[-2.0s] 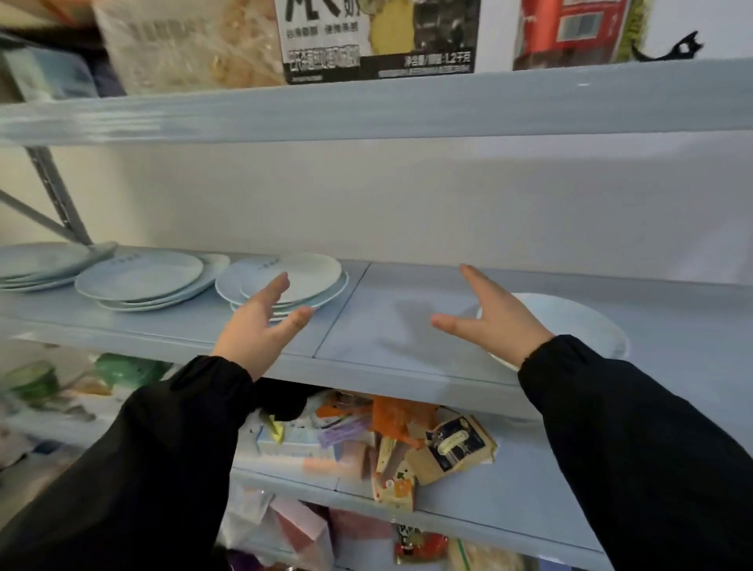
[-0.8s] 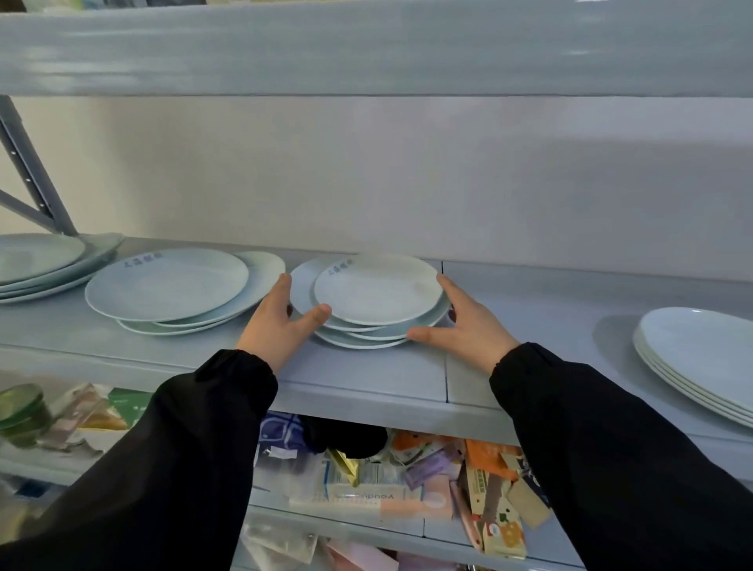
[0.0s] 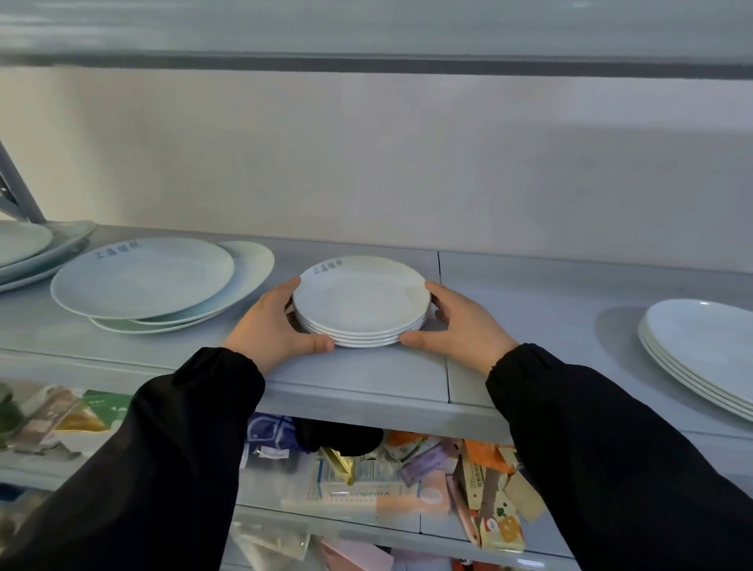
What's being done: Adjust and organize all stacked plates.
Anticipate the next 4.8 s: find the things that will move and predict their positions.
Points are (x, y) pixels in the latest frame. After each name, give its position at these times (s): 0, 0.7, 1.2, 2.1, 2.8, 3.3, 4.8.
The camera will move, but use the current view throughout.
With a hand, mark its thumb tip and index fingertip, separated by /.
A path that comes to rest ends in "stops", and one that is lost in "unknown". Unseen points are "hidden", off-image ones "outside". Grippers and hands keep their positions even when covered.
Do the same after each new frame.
stack of four white plates: (361, 300) (384, 308) (484, 328) (534, 336) (533, 335) (523, 333) (523, 325)
left hand: (338, 348)/(316, 280) (356, 356)/(338, 294) (454, 373)/(430, 299) (512, 372)/(485, 307) (511, 373)/(483, 307) (518, 379)/(479, 316) (500, 338)/(461, 298)
right hand: (398, 335)/(409, 283) (420, 348)/(434, 299) (534, 382)/(548, 323) (598, 394)/(612, 329) (600, 401)/(613, 337) (601, 397)/(611, 344) (625, 369)/(627, 314)

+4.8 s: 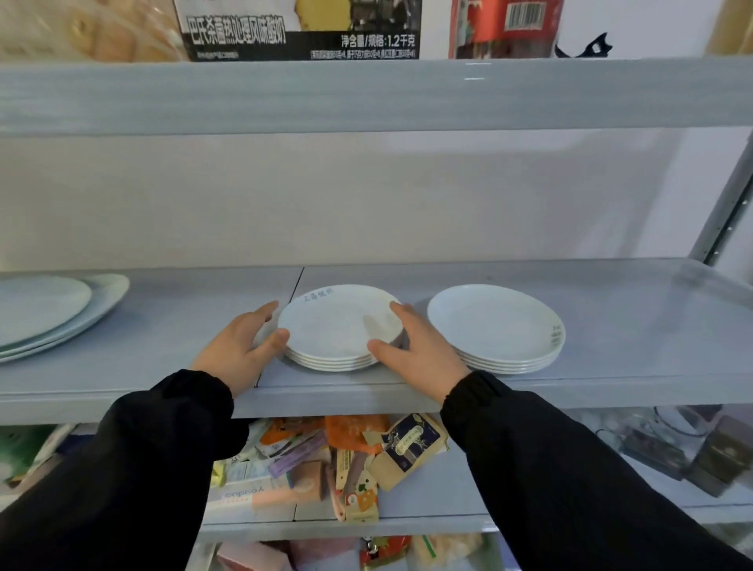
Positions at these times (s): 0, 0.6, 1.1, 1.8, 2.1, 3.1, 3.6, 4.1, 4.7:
stack of three white plates: (47, 314) (47, 314) (47, 314) (38, 321) (53, 321) (30, 326) (47, 326) (124, 323) (168, 331)
left hand: (284, 328)/(275, 302) (135, 330)/(129, 297) outside outside outside outside outside (33, 362)/(65, 316) (86, 361)/(112, 316)
right hand: (370, 340)/(391, 299) (244, 324)/(266, 273) (83, 333)/(123, 281) (37, 320)/(95, 286) (39, 331)/(69, 300) (31, 348)/(64, 305) (49, 350)/(78, 313) (135, 350)/(167, 307) (173, 362)/(218, 316)

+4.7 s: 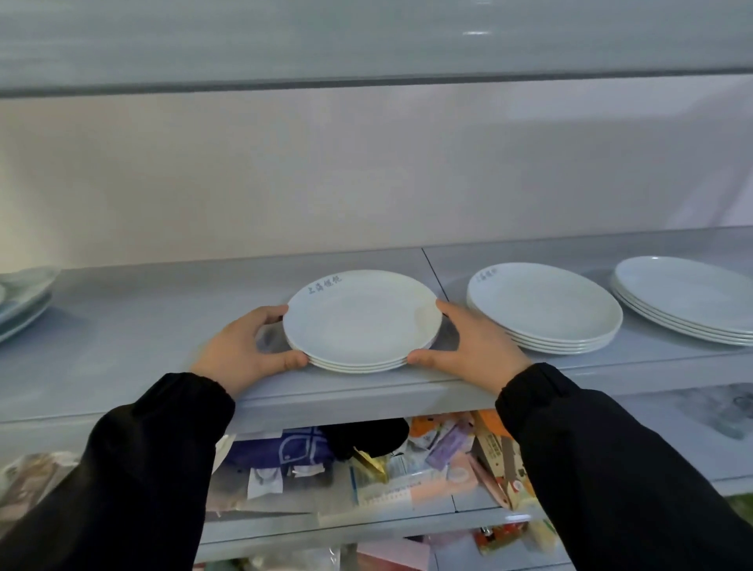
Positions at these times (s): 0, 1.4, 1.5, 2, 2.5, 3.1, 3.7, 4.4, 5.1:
stack of pale blue-white plates: (19, 301) (19, 301) (19, 301) (19, 301) (19, 301) (19, 301) (19, 301) outside outside
left hand: (309, 358)/(293, 307) (312, 347)/(305, 296) (313, 348)/(306, 298) (316, 353)/(294, 299) (191, 329)/(160, 295) outside outside outside outside
right hand: (406, 354)/(420, 301) (406, 361)/(421, 301) (405, 361)/(420, 300) (412, 333)/(419, 288) (299, 299)/(299, 246) (41, 353)/(59, 279) outside outside/(20, 290) outside/(3, 297)

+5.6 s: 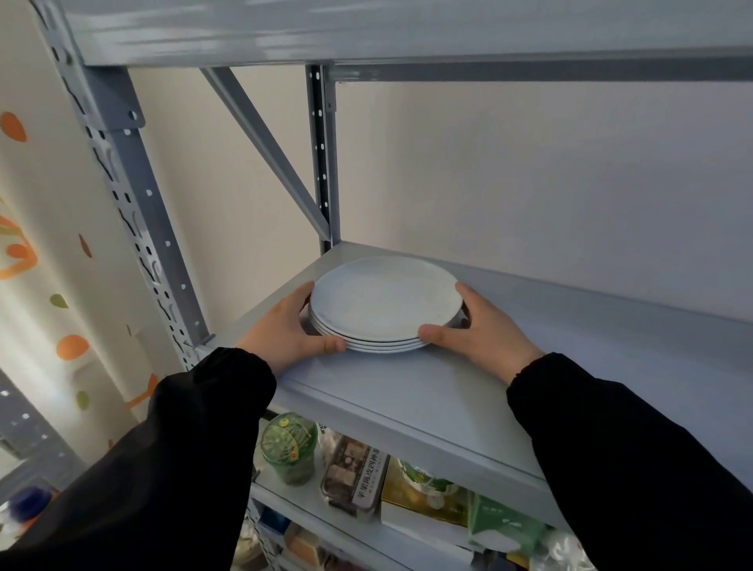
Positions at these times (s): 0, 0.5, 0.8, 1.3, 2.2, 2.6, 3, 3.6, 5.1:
stack of pale blue-white plates: (386, 303) (381, 304) (382, 304) (407, 308) (640, 395) (667, 409) (670, 412) (658, 406) (692, 410)
left hand: (351, 341)/(331, 296) (348, 344)/(327, 289) (347, 344)/(329, 290) (371, 347)/(354, 295) (646, 484)/(559, 347) (690, 498)/(612, 362) (706, 510)/(624, 373) (642, 483)/(570, 358) (640, 453)/(575, 349)
right hand: (419, 331)/(434, 292) (419, 342)/(433, 282) (421, 345)/(431, 282) (455, 346)/(466, 290) outside outside outside outside outside

